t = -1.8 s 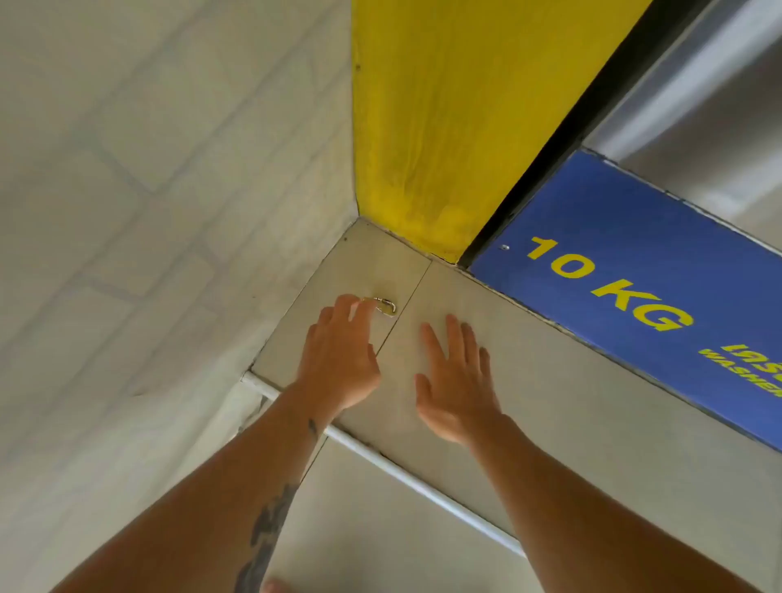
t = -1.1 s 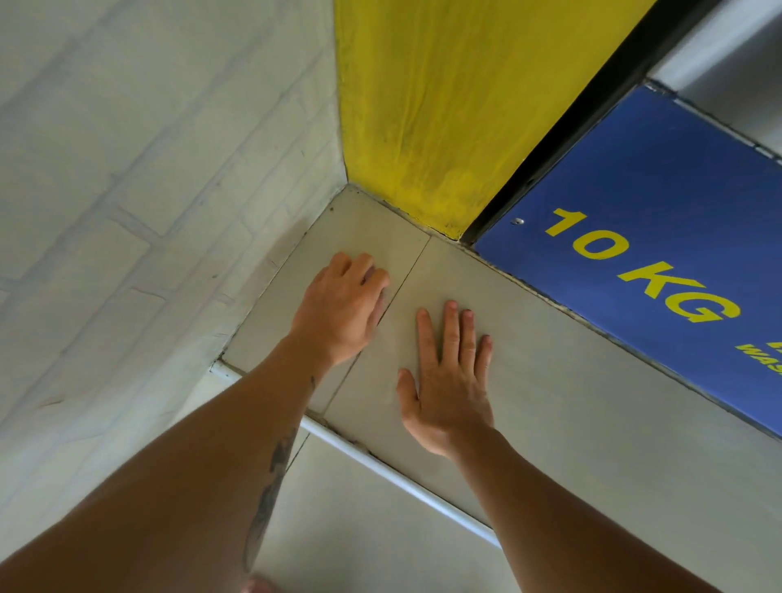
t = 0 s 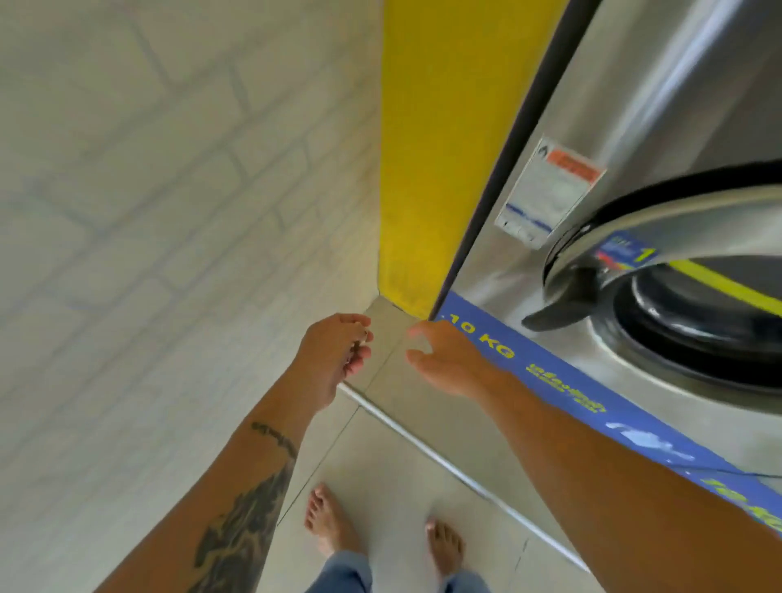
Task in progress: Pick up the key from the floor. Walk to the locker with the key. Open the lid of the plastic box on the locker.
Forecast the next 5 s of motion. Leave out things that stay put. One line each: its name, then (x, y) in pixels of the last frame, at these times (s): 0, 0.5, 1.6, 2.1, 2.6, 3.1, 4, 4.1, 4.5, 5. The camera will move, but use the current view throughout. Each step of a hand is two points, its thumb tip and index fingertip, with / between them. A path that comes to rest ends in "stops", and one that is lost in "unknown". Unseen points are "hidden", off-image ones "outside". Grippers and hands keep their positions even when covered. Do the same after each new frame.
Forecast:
small metal key on a ring: (354, 348) (188, 592) hidden hidden hidden hidden hidden hidden hidden hidden
left hand: (360, 340)/(372, 327) (179, 557)/(196, 498) unknown
right hand: (409, 350)/(412, 328) (320, 434)/(306, 379) unknown

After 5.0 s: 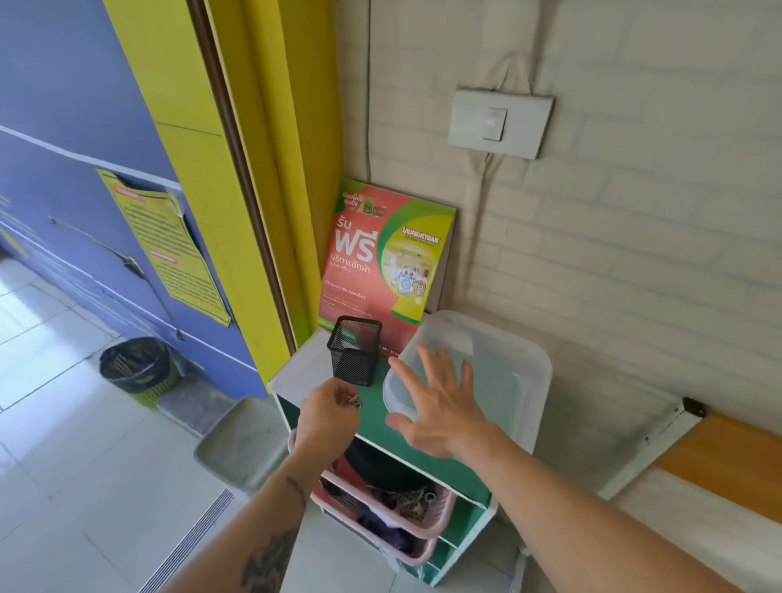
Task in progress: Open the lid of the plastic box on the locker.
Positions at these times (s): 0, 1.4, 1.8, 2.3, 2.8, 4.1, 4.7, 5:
clear square plastic lid: (472, 379) (472, 379) (472, 379) (466, 378) (467, 369) (472, 370) (480, 366) (552, 376)
left hand: (345, 411)/(360, 396) (384, 399)/(389, 396) (386, 401)/(389, 393) (383, 401)/(388, 393) (380, 392)/(388, 379) (404, 357)/(412, 340) (407, 355)/(421, 333) (462, 363)/(474, 336)
right hand: (390, 412)/(393, 356) (394, 414)/(402, 346) (393, 414)/(405, 350) (395, 402)/(406, 344) (406, 387)/(419, 335) (448, 390)/(470, 350) (529, 400)/(558, 372) (621, 435)/(661, 396)

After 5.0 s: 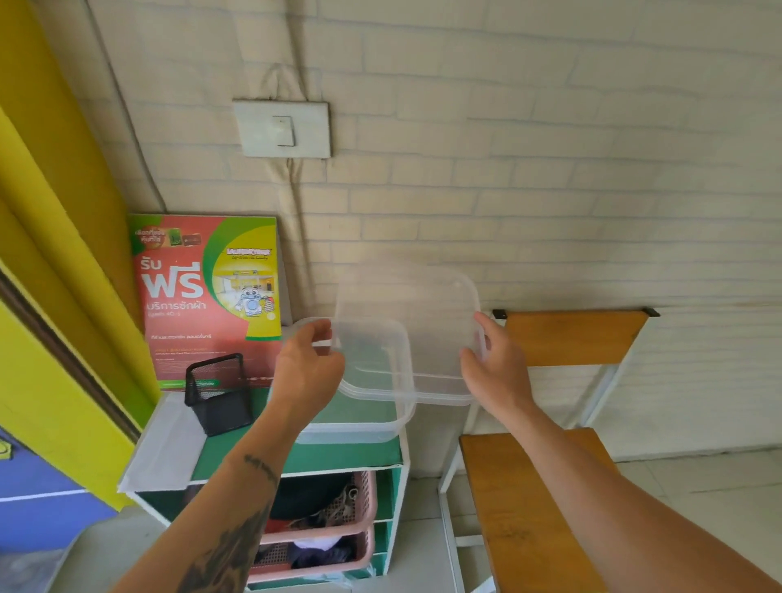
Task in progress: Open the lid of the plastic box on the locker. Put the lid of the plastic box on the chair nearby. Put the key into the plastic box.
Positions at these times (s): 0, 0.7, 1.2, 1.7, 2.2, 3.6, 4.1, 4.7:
clear square plastic lid: (407, 333) (589, 447) (550, 481) (545, 478) (537, 476) stops
left hand: (334, 353)/(335, 325) (547, 448)/(550, 435) (523, 497)/(505, 479) (514, 490)/(503, 473) (514, 416)/(521, 405) (264, 450)/(260, 420) (243, 434)/(255, 424) (308, 359)/(324, 352)
right hand: (465, 351)/(477, 313) (641, 466)/(639, 434) (587, 492)/(587, 467) (576, 483)/(575, 459) (567, 409)/(553, 391) (400, 399)/(407, 342) stops

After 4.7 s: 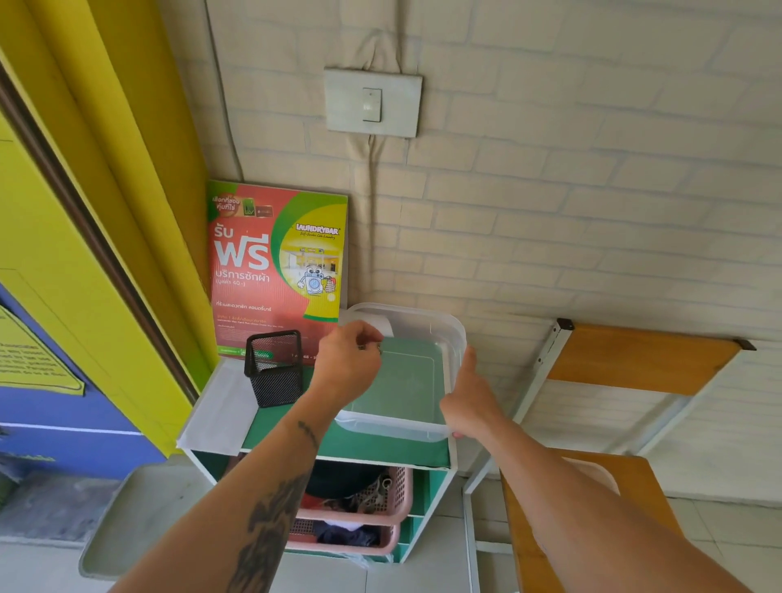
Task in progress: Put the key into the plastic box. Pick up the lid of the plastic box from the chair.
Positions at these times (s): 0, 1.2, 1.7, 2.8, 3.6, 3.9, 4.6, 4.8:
clear square plastic lid: (586, 479) (586, 479) (586, 479) (586, 479) (597, 508) (630, 493) (620, 377) (546, 344)
left hand: (368, 347)/(384, 343) (362, 364)/(382, 358) (354, 374)/(372, 366) (577, 520)/(566, 491) (578, 533)/(559, 496) (598, 507)/(589, 469) (559, 395)/(561, 345) (482, 367)/(485, 319)
right hand: (454, 407)/(471, 341) (451, 402)/(463, 335) (458, 385)/(469, 336) (655, 564)/(648, 528) (629, 548)/(630, 516) (661, 537)/(669, 510) (654, 428)/(678, 392) (577, 392)/(602, 353)

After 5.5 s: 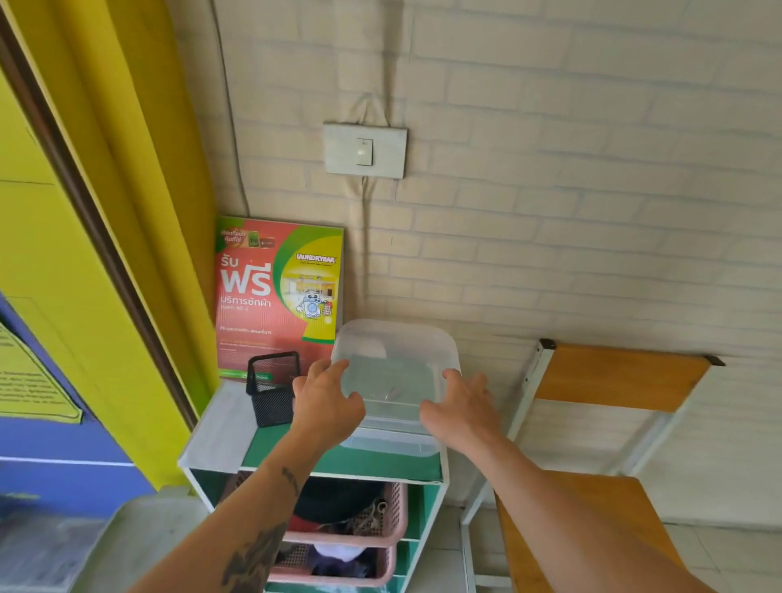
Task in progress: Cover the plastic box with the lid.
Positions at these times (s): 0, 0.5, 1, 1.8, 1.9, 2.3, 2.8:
left hand: (353, 393)/(344, 358) (351, 401)/(346, 370) (374, 356)/(366, 325) (385, 376)/(363, 338) (385, 373)/(365, 337) (383, 352)/(373, 319) (382, 352)/(373, 322)
right hand: (428, 405)/(444, 372) (423, 414)/(439, 393) (424, 366)/(438, 335) (405, 384)/(432, 343) (405, 384)/(430, 344) (405, 364)/(419, 325) (403, 366)/(419, 327)

